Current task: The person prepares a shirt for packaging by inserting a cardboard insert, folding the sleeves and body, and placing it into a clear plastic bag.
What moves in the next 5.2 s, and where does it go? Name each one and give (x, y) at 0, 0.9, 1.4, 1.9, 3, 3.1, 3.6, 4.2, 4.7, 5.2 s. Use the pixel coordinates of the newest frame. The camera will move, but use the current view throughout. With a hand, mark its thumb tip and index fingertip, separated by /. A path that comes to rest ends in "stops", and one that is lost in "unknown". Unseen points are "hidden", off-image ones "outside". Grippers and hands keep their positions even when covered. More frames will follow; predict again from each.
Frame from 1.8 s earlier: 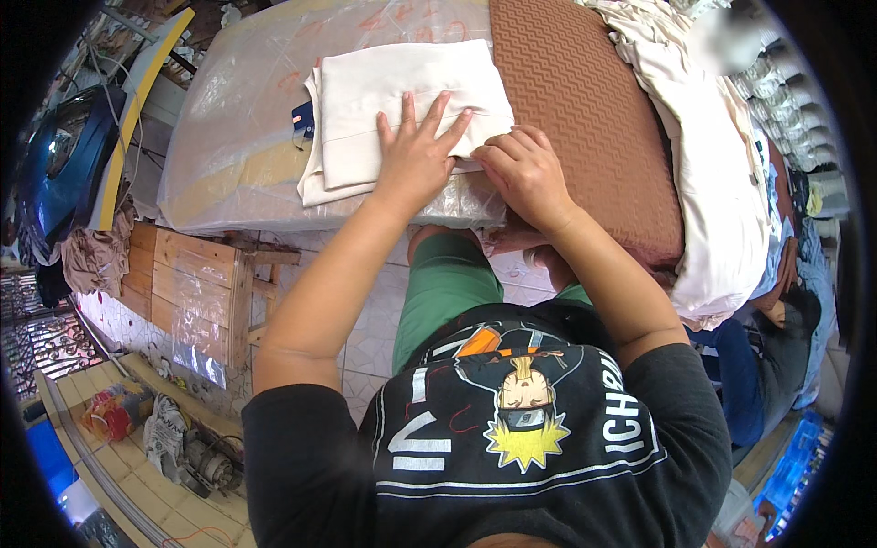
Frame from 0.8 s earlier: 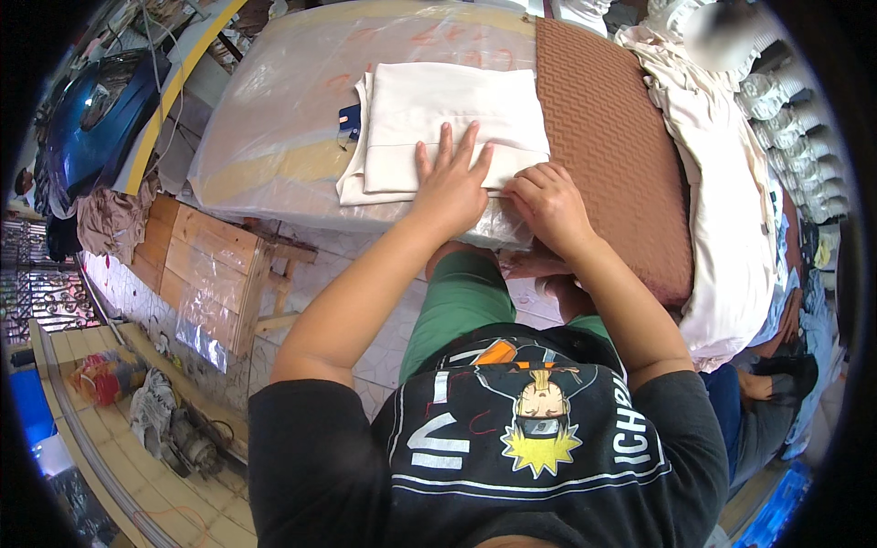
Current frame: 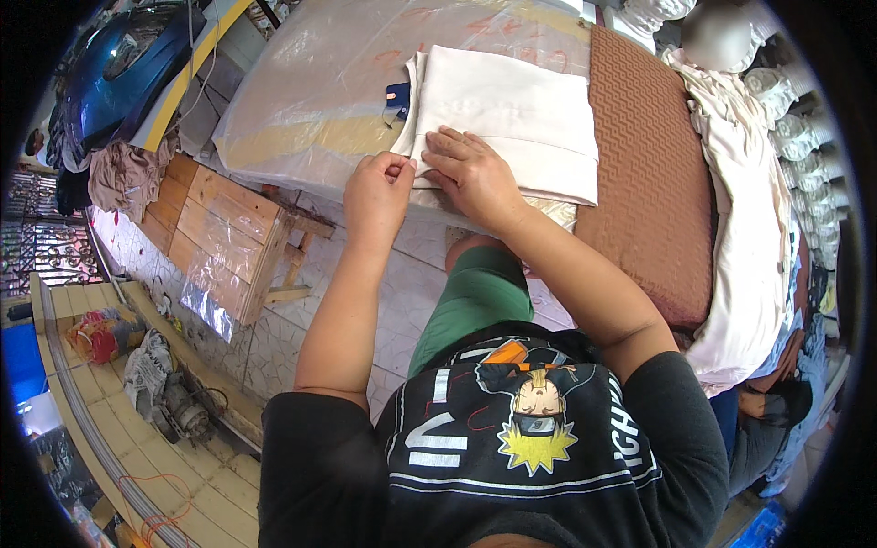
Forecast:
folded cream shirt with blue tag: (500, 126) (497, 128) (494, 133) (509, 158) (581, 221) (584, 223) (577, 223) (590, 224) (596, 226) (600, 231)
left hand: (411, 165)/(403, 164) (396, 162)/(386, 156) (351, 167)/(357, 122) (380, 167)/(417, 151) (560, 102)/(555, 107) (560, 112)/(556, 108) (561, 100)/(553, 102) (573, 142)/(580, 123) (557, 182)/(586, 178) (598, 173)/(597, 161)
right hand: (435, 176)/(430, 155) (422, 200)/(423, 163) (460, 201)/(450, 188) (536, 231)/(519, 214) (661, 174)/(652, 171) (662, 174)/(651, 171) (664, 170)/(661, 163) (665, 175)/(665, 169) (604, 256)/(611, 219) (654, 237)/(663, 212)

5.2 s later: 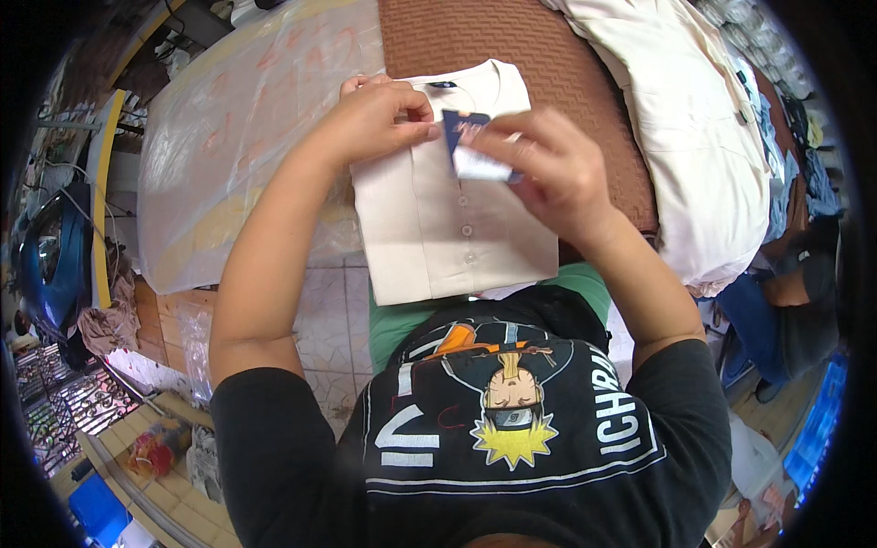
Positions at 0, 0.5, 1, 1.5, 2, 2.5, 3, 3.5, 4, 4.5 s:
left hand: (420, 133)/(414, 121) (355, 104)/(353, 90) (357, 113)/(350, 109) (361, 112)/(358, 95) (363, 107)/(357, 106) (361, 106)/(358, 115) (366, 105)/(365, 110) (365, 109)/(357, 110) (366, 109)/(361, 112) (376, 94)/(373, 97)
right hand: (495, 177)/(475, 148) (525, 91)/(521, 77) (522, 90)/(518, 81) (515, 95)/(505, 81) (510, 85)/(515, 89) (510, 87)/(514, 94) (511, 84)/(516, 86) (515, 83)/(516, 83) (516, 83)/(513, 83) (527, 89)/(526, 89)

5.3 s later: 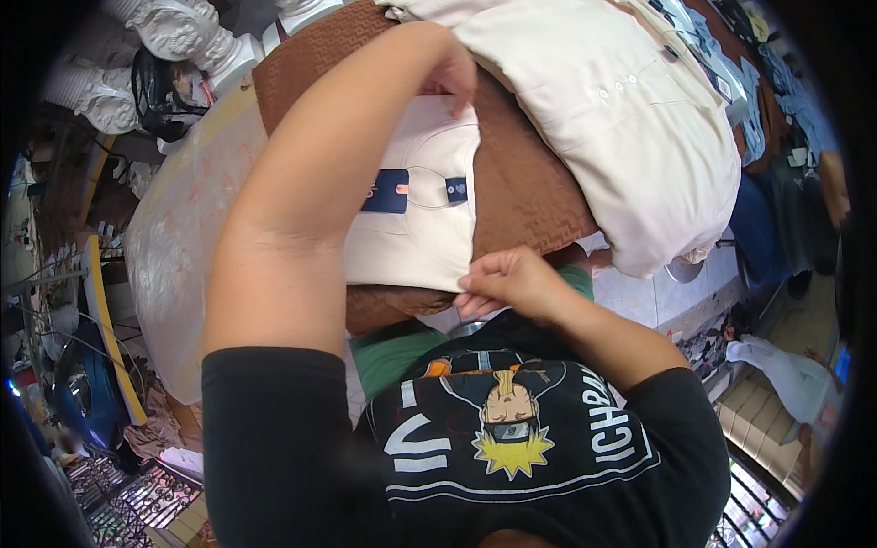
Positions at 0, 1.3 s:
folded cream shirt with blue tag: (391, 196) (270, 440)
left hand: (453, 118)/(460, 112) (208, 343)/(205, 332)
right hand: (462, 279)/(460, 289) outside

